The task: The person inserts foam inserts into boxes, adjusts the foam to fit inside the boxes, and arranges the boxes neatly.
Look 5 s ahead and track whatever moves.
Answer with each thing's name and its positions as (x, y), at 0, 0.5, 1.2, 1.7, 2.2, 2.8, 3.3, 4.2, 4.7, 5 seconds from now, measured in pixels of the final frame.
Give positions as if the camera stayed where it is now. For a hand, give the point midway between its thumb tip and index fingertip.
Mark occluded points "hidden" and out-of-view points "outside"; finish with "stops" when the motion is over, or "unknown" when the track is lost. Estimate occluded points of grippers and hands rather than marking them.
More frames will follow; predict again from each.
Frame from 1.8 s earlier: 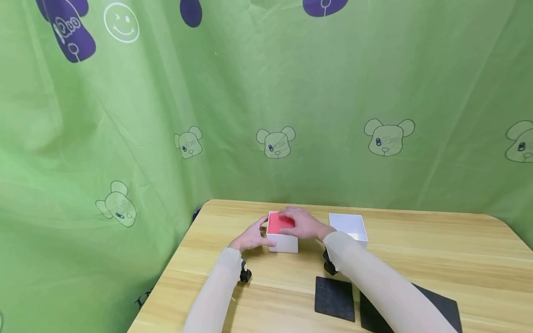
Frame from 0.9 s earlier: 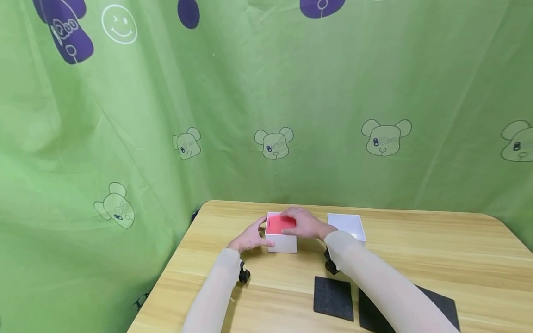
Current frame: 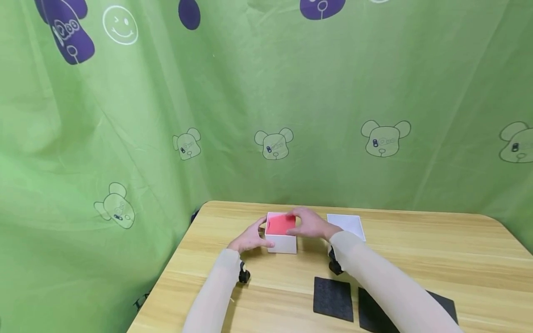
black foam square: (446, 304) (446, 304) (446, 304) (446, 304) (446, 304) (446, 304) (446, 304) (446, 304) (446, 304) (458, 315)
left hand: (286, 228) (286, 228) (286, 228) (285, 229) (286, 228) (286, 227) (288, 217) (346, 226) stops
right hand: (298, 223) (300, 224) (299, 226) (298, 226) (299, 226) (303, 222) (326, 219) (408, 264) (432, 296) (437, 306)

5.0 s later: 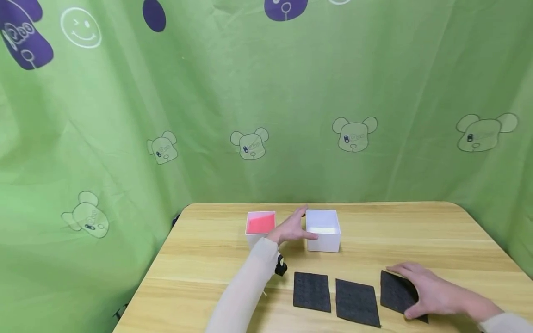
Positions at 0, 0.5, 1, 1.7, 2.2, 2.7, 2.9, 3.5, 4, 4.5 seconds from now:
black foam square: (401, 294) (399, 294) (394, 288) (382, 253) (350, 232) (330, 222) (325, 220) (318, 221) stops
right hand: (404, 288) (403, 289) (403, 286) (387, 250) (363, 228) (344, 219) (338, 217) (332, 220) (330, 222) (325, 220)

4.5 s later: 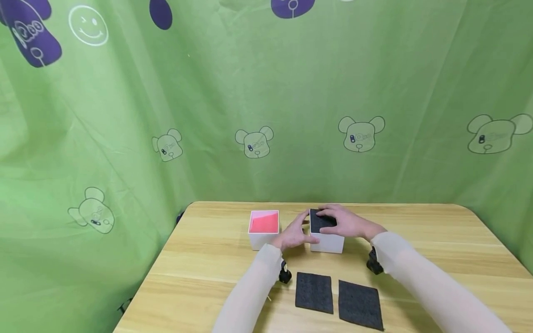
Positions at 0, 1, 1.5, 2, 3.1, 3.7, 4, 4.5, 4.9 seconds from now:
right hand: (329, 221) (325, 220) (330, 220) (336, 220) (344, 220) (348, 220) (348, 222) (345, 222) (337, 222)

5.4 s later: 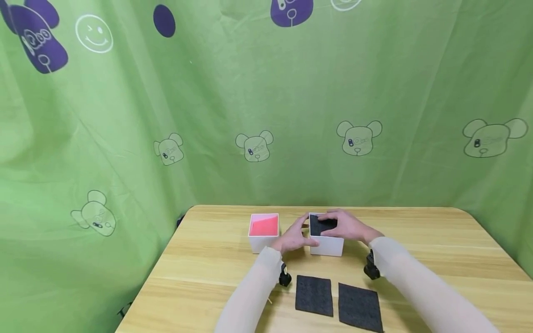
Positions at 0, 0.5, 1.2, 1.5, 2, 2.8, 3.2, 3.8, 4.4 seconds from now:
black foam square: (360, 307) (360, 307) (360, 307) (360, 307) (360, 307) (358, 306) (357, 305) (359, 260) (337, 225)
right hand: (332, 225) (344, 224) (355, 226) (366, 244) (373, 292) (368, 302) (372, 299) (374, 258) (354, 225)

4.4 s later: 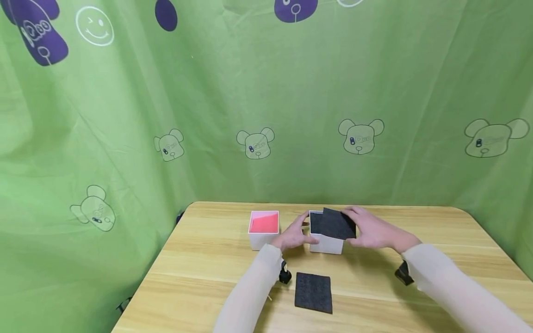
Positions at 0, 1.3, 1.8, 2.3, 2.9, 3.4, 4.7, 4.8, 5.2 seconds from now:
black foam square: (337, 224) (325, 221) stops
right hand: (355, 223) (336, 223) (333, 220) (329, 221) (330, 222) (334, 222) (344, 222) stops

